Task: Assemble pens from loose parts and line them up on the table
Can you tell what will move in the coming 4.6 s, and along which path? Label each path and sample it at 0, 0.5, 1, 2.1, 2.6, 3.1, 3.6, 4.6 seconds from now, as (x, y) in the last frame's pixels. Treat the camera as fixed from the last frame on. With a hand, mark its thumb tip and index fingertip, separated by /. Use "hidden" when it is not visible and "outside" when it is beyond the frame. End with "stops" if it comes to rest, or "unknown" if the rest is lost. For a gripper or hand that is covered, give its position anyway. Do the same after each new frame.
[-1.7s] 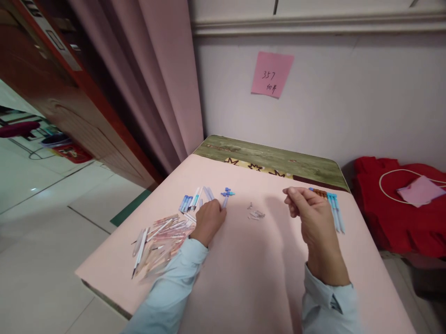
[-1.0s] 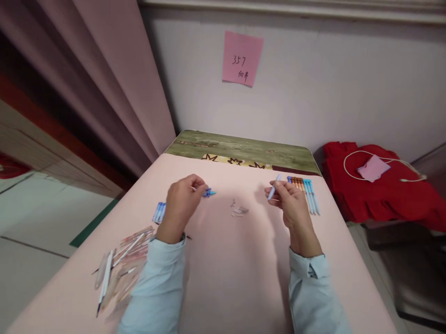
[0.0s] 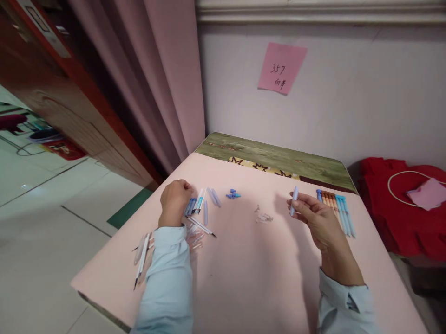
pale blue lower pen barrel: (294, 200) (274, 203) (267, 208) (261, 218) (264, 213) (265, 210) (296, 203) (289, 208)
white ink refill: (199, 199) (213, 192) (233, 180) (254, 187) (260, 190) (266, 195) hidden hidden
left hand: (191, 190)/(191, 192) (205, 196)/(202, 197) (236, 176)/(234, 181) (258, 182)/(254, 186) (263, 188)/(260, 192) (268, 192)/(264, 182) (198, 175)/(196, 174) (201, 190)/(201, 192)
right hand: (292, 202)/(291, 196) (274, 205)/(271, 199) (271, 209)/(265, 202) (264, 221)/(260, 217) (265, 212)/(262, 208) (268, 210)/(264, 205) (300, 206)/(299, 202) (298, 202)/(299, 201)

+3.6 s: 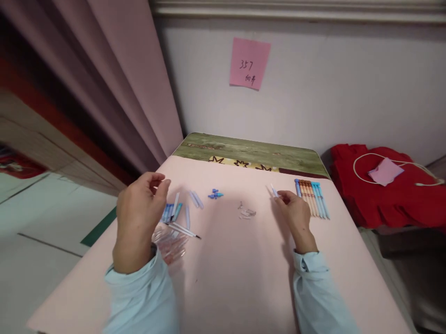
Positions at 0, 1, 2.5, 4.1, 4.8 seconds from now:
left hand: (168, 182)/(167, 181) (177, 196)/(178, 198) (211, 201)/(215, 194) (150, 216)/(152, 214) unknown
right hand: (278, 198)/(277, 195) (276, 195)/(277, 194) (252, 217)/(250, 209) (286, 200)/(289, 202) (310, 196)/(311, 200)

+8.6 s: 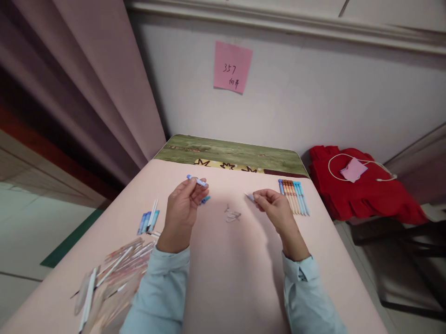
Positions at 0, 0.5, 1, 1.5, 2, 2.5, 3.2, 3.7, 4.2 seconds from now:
pale blue upper pen barrel with blue end: (197, 181) (181, 182) (210, 188) (215, 191) (209, 189) (204, 188) (209, 190) (210, 190) (222, 197)
left hand: (197, 178)/(198, 180) (177, 181)/(176, 179) (208, 185)/(208, 183) (216, 190)/(215, 186) (209, 188)/(209, 185) (204, 187)/(204, 185) (208, 189)/(208, 187) (209, 189)/(209, 187) (222, 196)/(219, 194)
right hand: (253, 197)/(253, 199) (264, 208)/(262, 210) (243, 213)/(238, 213) (245, 214)/(240, 216) (247, 215)/(243, 218) (245, 210)/(242, 211) (244, 208)/(239, 206) (246, 206)/(242, 208) (242, 203)/(241, 198)

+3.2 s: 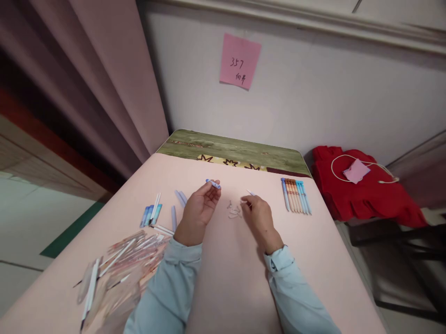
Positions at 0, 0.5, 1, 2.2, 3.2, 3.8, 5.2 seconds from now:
pale blue upper pen barrel with blue end: (213, 185) (214, 185) (225, 193) (246, 196) (224, 190) (235, 196) (228, 192)
left hand: (212, 184)/(212, 181) (212, 184)/(213, 181) (225, 191)/(223, 190) (240, 192)/(239, 189) (222, 190)/(221, 188) (237, 196)/(232, 193) (226, 192)/(226, 189)
right hand: (246, 204)/(242, 203) (248, 203)/(244, 204) (246, 198)/(245, 194) (250, 207)/(249, 209) (245, 203)/(243, 205) (244, 202)/(245, 203) (250, 199)/(251, 200)

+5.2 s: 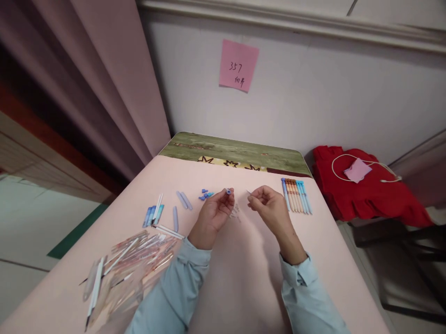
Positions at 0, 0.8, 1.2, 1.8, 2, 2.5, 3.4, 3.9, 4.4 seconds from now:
pale blue upper pen barrel with blue end: (228, 192) (236, 194) (237, 196) (230, 193) (220, 189) (219, 188) (226, 190) (228, 190) (236, 195)
small metal spring: (248, 194) (243, 198) (244, 200) (247, 194) (246, 194) (233, 210) (234, 209) (244, 193) (241, 194)
left hand: (226, 192)/(226, 189) (236, 195)/(234, 193) (237, 196)/(234, 194) (229, 193)/(229, 191) (218, 189)/(217, 188) (217, 188)/(215, 187) (225, 192)/(223, 188) (228, 193)/(229, 187) (236, 196)/(233, 193)
right hand: (249, 198)/(250, 199) (245, 201)/(244, 202) (245, 202)/(245, 203) (246, 192)/(248, 197) (247, 195)/(249, 199) (238, 215)/(234, 215) (239, 212)/(236, 213) (248, 193)/(248, 192) (244, 195)/(240, 195)

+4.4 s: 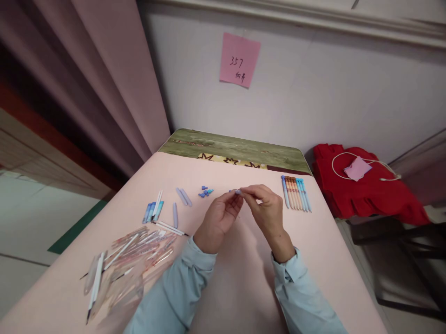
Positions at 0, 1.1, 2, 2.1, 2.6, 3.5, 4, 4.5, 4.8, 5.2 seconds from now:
pale blue lower pen barrel: hidden (259, 197) (245, 196) (245, 196) (244, 195) (240, 192) (241, 193) (239, 194) stops
pale blue upper pen barrel with blue end: (236, 192) (220, 185) (219, 186) (221, 186) (220, 185) (221, 178) (219, 177) (220, 177) (222, 177) (227, 179)
left hand: (235, 193)/(233, 190) (219, 186)/(216, 185) (221, 185)/(220, 186) (223, 185)/(222, 186) (226, 185)/(223, 186) (231, 181)/(231, 183) (229, 180)/(229, 182) (230, 181)/(231, 183) (231, 183)/(233, 185) (235, 185)/(237, 187)
right hand: (243, 192)/(240, 192) (259, 199)/(261, 198) (247, 199)/(245, 196) (246, 199)/(244, 196) (242, 197)/(243, 195) (242, 193)/(243, 197) (243, 192)/(242, 200) (239, 195)/(241, 200) (238, 197)/(238, 204) (236, 198)/(239, 203)

